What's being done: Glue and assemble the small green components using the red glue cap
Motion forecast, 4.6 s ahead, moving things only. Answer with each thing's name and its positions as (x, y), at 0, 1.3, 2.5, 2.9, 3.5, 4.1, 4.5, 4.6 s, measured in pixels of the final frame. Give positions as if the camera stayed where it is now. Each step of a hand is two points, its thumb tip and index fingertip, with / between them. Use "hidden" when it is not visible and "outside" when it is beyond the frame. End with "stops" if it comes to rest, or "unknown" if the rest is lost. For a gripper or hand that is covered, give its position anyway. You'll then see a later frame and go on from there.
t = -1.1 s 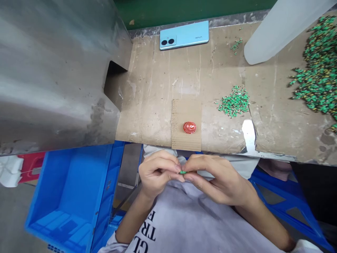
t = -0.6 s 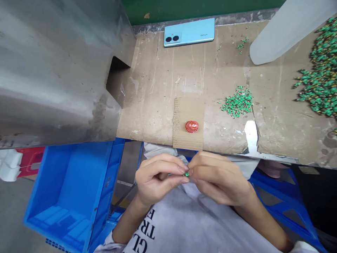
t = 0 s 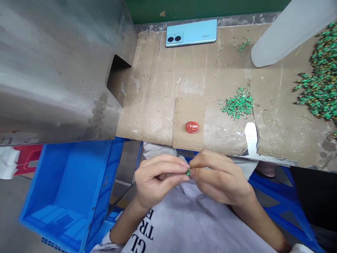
green and gold component: (188, 173) (188, 167) (187, 181) (190, 187) (189, 189) (191, 191) stops
left hand: (182, 175)/(179, 172) (176, 167)/(177, 170) (187, 192)/(167, 188) (186, 201)/(167, 191) (179, 197)/(157, 195) (181, 200)/(154, 193) (190, 201)/(164, 190) (190, 200)/(165, 190)
right hand: (182, 172)/(176, 181) (179, 170)/(178, 176) (178, 181)/(179, 183) (183, 191)/(182, 192) (182, 195)/(179, 193) (180, 184)/(181, 192) (176, 185)/(184, 189) (177, 185)/(184, 189)

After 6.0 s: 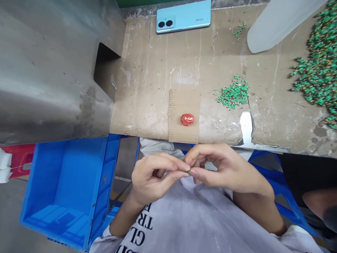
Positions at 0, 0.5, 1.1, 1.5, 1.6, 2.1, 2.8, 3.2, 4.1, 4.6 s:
green and gold component: (189, 171) (185, 167) (187, 166) (186, 164) (185, 164) (183, 163) (180, 161) (181, 164) (183, 169) (184, 167)
left hand: (182, 177)/(167, 172) (176, 169)/(163, 165) (176, 171)/(164, 164) (176, 166)/(162, 163) (175, 166)/(160, 162) (169, 165)/(155, 159) (168, 160)/(149, 156) (171, 170)/(153, 152) (175, 171)/(157, 165) (173, 163)/(144, 173)
right hand: (172, 174)/(176, 173) (171, 171)/(176, 171) (172, 166)/(178, 170) (172, 163)/(176, 168) (173, 164)/(176, 169) (173, 165)/(170, 168) (170, 164)/(163, 168) (174, 167)/(172, 170) stops

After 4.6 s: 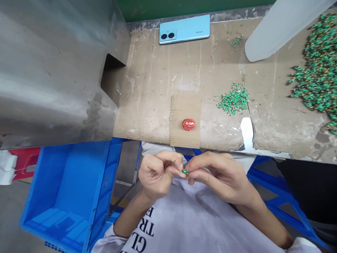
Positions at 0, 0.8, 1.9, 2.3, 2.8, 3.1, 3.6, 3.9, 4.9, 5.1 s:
green and gold component: (185, 171) (187, 173) (191, 178) (193, 176) (195, 159) (248, 130) hidden hidden hidden hidden
green and gold component: hidden hidden hidden hidden (169, 161) (170, 154) (167, 145) (176, 148) (180, 154) (178, 153)
tiny green part: hidden hidden hidden hidden hidden hidden hidden (252, 104) (211, 139) (208, 139)
left hand: (175, 167)/(146, 176) (175, 174)/(158, 173) (181, 177)/(158, 185) (182, 179)/(163, 180) (180, 160)/(171, 161) (170, 145)/(167, 143) (164, 144)/(156, 136) (172, 147)/(168, 142) (186, 149)/(188, 148) (181, 149)/(189, 147)
right hand: (178, 171)/(175, 176) (178, 178)/(178, 177) (193, 183)/(181, 189) (191, 181)/(184, 184) (190, 164)/(181, 163) (232, 129)/(235, 130) (270, 100)/(271, 98) (233, 106)/(229, 110) (199, 140)/(201, 136) (189, 148)/(190, 147)

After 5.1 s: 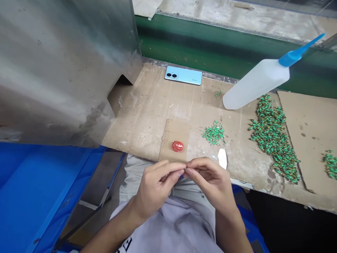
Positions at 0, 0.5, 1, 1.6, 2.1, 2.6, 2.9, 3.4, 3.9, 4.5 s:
green and gold component: (165, 173) (161, 171) (161, 163) (147, 159) (148, 159) (144, 155) (141, 153) (142, 153) (162, 167) (169, 176)
tiny green part: (191, 164) (187, 162) (182, 160) (181, 147) (181, 147) (171, 162) (163, 159) (164, 159) (178, 165) (176, 172)
left hand: (169, 170)/(176, 169) (167, 170)/(167, 173) (158, 165)/(158, 164) (138, 160)/(139, 155) (139, 160)/(140, 155) (135, 155)/(133, 152) (132, 154)/(127, 151) (137, 156)/(134, 148) (151, 167)/(151, 159) (161, 178)/(159, 175)
right hand: (176, 170)/(176, 169) (172, 172)/(168, 175) (175, 162)/(173, 165) (174, 149)/(172, 152) (174, 149)/(173, 151) (166, 163)/(163, 166) (158, 161)/(155, 166) (159, 159)/(156, 164) (168, 165)/(169, 172) (166, 171)/(167, 176)

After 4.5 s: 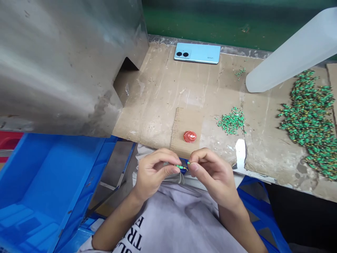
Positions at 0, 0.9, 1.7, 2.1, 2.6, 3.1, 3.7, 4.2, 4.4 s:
green and gold component: (181, 167) (181, 174) (184, 180) (183, 180) (182, 182) (180, 183) (180, 187) (180, 193) (180, 195)
tiny green part: (189, 163) (184, 173) (185, 179) (184, 180) (183, 181) (181, 183) (181, 186) (181, 194) (181, 195)
left hand: (173, 169)/(170, 166) (177, 180)/(172, 173) (178, 183)/(174, 177) (177, 183)/(172, 176) (175, 188)/(170, 178) (171, 191)/(168, 180) (171, 202)/(165, 183) (181, 216)/(166, 191) (181, 214)/(167, 193)
right hand: (178, 161)/(178, 167) (172, 170)/(174, 176) (172, 174)/(175, 180) (173, 175)/(174, 182) (176, 177)/(174, 184) (173, 182)/(171, 188) (172, 188)/(168, 188) (174, 193)/(170, 200) (173, 193)/(169, 201)

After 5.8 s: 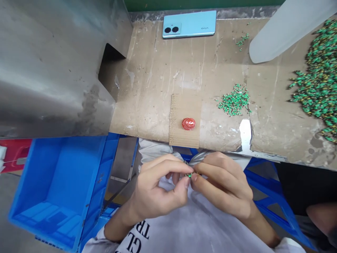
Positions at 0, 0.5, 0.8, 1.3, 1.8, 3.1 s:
green and gold component: (189, 176) (191, 170) (191, 169) (189, 165) (188, 166) (190, 174)
tiny green part: (190, 176) (192, 169) (191, 169) (190, 164) (190, 166) (192, 174)
left hand: (177, 177)/(185, 176) (175, 168)/(182, 170) (176, 166)/(184, 170) (172, 162)/(181, 164) (175, 167)/(178, 169) (184, 178)/(166, 173)
right hand: (186, 179)/(179, 186) (186, 173)/(179, 179) (181, 170)/(179, 174) (175, 168)/(180, 168) (178, 172)/(180, 173) (180, 179)/(182, 179)

